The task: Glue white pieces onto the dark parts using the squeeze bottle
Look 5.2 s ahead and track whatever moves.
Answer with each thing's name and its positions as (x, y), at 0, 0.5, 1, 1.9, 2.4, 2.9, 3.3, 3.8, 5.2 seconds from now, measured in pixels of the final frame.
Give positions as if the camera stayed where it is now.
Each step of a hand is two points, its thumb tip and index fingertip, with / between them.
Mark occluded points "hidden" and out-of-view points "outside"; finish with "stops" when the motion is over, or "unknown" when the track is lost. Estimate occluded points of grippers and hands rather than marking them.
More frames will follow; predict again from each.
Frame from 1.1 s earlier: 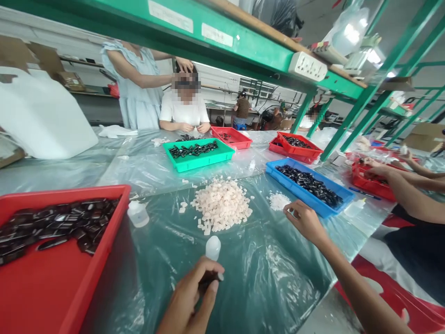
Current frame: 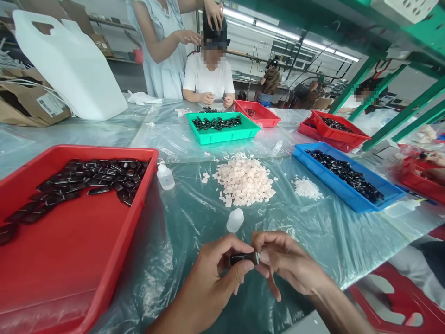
small translucent squeeze bottle: (235, 220) (235, 220) (235, 220) (235, 220) (235, 220) (235, 220) (235, 220) (234, 226) (242, 207)
dark glossy plastic part: (243, 258) (243, 256) (239, 256) (245, 251) (350, 169) hidden hidden hidden hidden
dark glossy plastic part: hidden hidden hidden hidden hidden hidden hidden outside (214, 213)
left hand: (250, 259)/(253, 260) (248, 254)/(252, 258) (243, 254)/(249, 260) (256, 251)/(245, 242) unknown
right hand: (260, 256)/(260, 261) (258, 257)/(256, 257) (251, 259)/(254, 255) (258, 253)/(252, 249) (334, 165)/(331, 164) (263, 228)/(259, 203) (238, 238)/(236, 217) (233, 235)/(232, 218) (241, 216)/(237, 194)

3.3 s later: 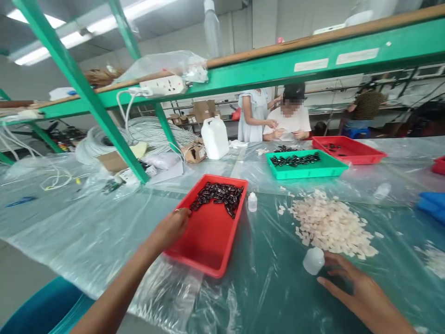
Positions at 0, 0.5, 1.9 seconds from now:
small translucent squeeze bottle: (314, 261) (314, 261) (324, 242)
dark glossy plastic part: hidden (196, 204) (296, 236)
left hand: (193, 221)/(192, 215) (205, 212)/(202, 206) (299, 239)/(304, 232)
right hand: (318, 273)/(316, 255) (314, 266)/(312, 252) (323, 251)/(318, 228)

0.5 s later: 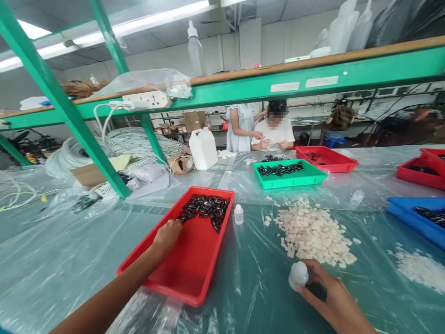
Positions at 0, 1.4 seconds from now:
small translucent squeeze bottle: (299, 276) (306, 255)
dark glossy plastic part: (180, 220) (280, 251)
left hand: (189, 228)/(186, 222) (282, 253)/(287, 245)
right hand: (298, 282)/(297, 266) (306, 264)/(300, 240)

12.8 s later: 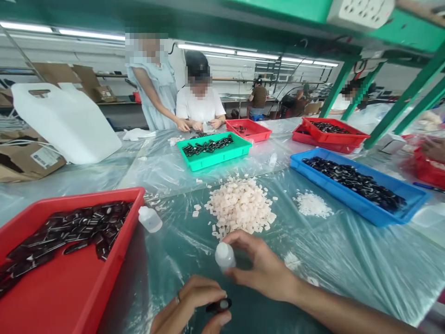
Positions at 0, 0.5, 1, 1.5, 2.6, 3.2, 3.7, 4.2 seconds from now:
dark glossy plastic part: hidden hidden outside outside hidden hidden (185, 310) (177, 302)
flat off-white piece: hidden hidden (270, 241) outside hidden hidden hidden (192, 293)
right hand: (223, 275)/(222, 252) (269, 233)/(266, 227) (268, 244)/(268, 244) outside (308, 223)/(304, 219) (301, 210)/(303, 207) (248, 224)/(242, 222) (203, 297)/(190, 305)

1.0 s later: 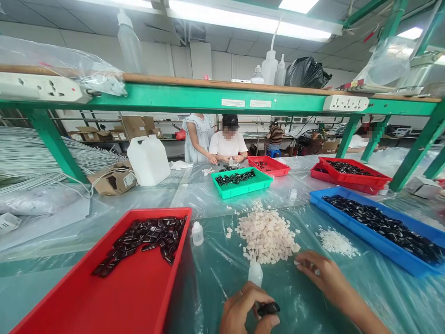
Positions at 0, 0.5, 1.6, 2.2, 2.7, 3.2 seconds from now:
dark glossy plastic part: (268, 309) (269, 310) hidden hidden (243, 287) (239, 277)
flat off-white piece: (296, 263) (282, 312) hidden hidden hidden (248, 274)
left hand: (277, 313)/(275, 308) (275, 311)/(278, 317) unknown
right hand: (295, 264)/(295, 266) (289, 319)/(286, 319) (329, 249)/(325, 247) (324, 242)/(326, 240) (280, 236)/(275, 237) (255, 277)/(252, 273)

